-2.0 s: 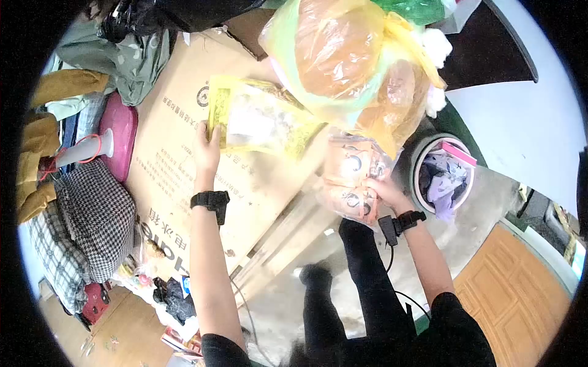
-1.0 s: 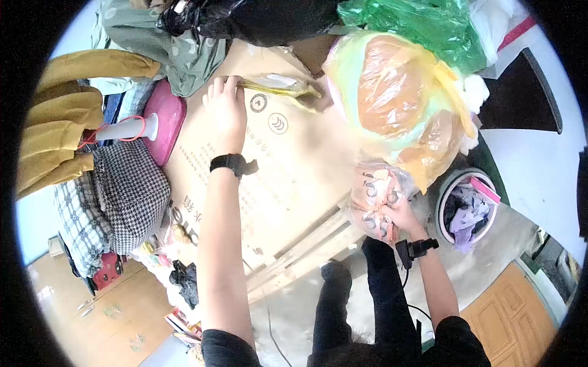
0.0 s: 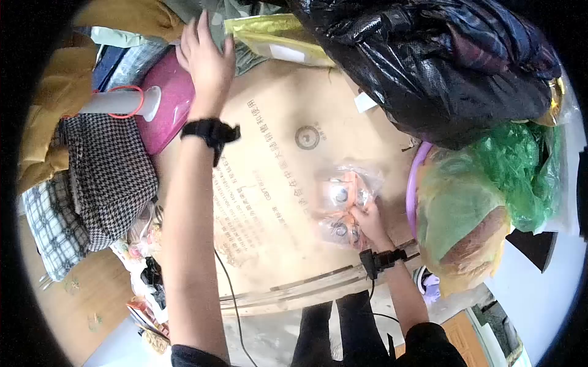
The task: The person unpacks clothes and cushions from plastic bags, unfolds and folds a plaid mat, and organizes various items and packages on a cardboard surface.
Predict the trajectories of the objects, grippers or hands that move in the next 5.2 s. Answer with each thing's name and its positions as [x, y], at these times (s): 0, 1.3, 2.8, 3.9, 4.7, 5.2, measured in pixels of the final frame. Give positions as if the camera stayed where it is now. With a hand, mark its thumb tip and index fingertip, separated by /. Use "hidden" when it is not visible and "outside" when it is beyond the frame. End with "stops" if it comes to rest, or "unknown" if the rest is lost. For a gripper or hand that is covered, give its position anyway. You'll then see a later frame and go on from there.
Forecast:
yellow-edged food packet with white label: [278, 42] [254, 19] [229, 59] [241, 51] stops
clear packet of orange-pink food: [347, 206] [343, 202] [276, 61] [293, 52] stops
clear plastic bag of yellowish snacks: [155, 235] [155, 235] [155, 235] [155, 235] [159, 230] [172, 255]
left hand: [229, 34]/[206, 15] [226, 12]/[226, 12] [229, 80]/[230, 77] [218, 219]/[204, 211] [171, 291]/[164, 285] [179, 302]/[166, 291]
right hand: [352, 205]/[353, 203] [350, 201]/[351, 184] [287, 39]/[291, 37] [312, 122]/[327, 102] [152, 258]/[149, 253] [167, 288]/[164, 281]

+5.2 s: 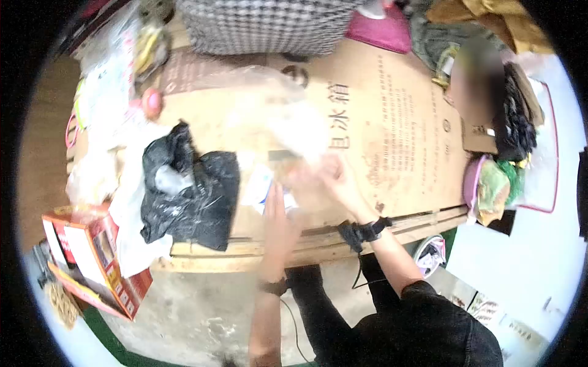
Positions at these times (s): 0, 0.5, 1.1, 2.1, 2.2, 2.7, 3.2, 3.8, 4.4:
clear plastic bag of yellowish snacks: [289, 133] [437, 138] [445, 103] stops
blue and white pouch: [269, 191] [269, 191] [269, 191] [328, 209] [359, 210] [469, 147] [462, 124] stops
left hand: [301, 212]/[281, 182] [458, 156]/[455, 151] [450, 167]/[453, 156] [343, 220]/[344, 214] [374, 223]/[374, 217] [433, 188]/[424, 164] [429, 187]/[418, 163] [427, 189]/[419, 180] [206, 260]/[193, 253]
right hand: [317, 169]/[319, 154] [473, 158]/[477, 148] [465, 168]/[465, 164] [351, 190]/[336, 192] [376, 190]/[362, 198] [473, 145]/[471, 142] [469, 120]/[468, 119] [438, 189]/[432, 183] [241, 221]/[239, 189]

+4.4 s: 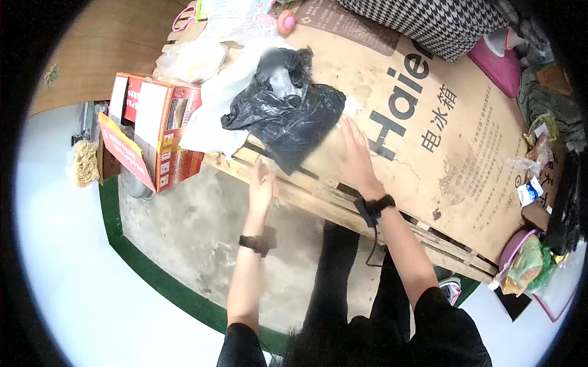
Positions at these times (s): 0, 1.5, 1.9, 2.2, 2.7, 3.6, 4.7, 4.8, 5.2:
small black plastic bag: [285, 110] [352, 160] [348, 164] [343, 163] [378, 207] [532, 218] [531, 178] [534, 184] [534, 185]
left hand: [276, 167]/[265, 157] [329, 169]/[332, 144] [337, 154]/[327, 138] [332, 159]/[323, 157] [379, 215]/[380, 212] [531, 235]/[537, 221] [519, 196]/[524, 177] [513, 206]/[518, 193] [446, 225]/[432, 229]
right hand: [332, 147]/[346, 118] [372, 198]/[377, 185] [370, 207]/[371, 196] [386, 168]/[409, 156] [409, 255]/[422, 230] [538, 232]/[541, 231] [538, 198]/[543, 198] [541, 208]/[546, 211] [479, 250]/[486, 243]

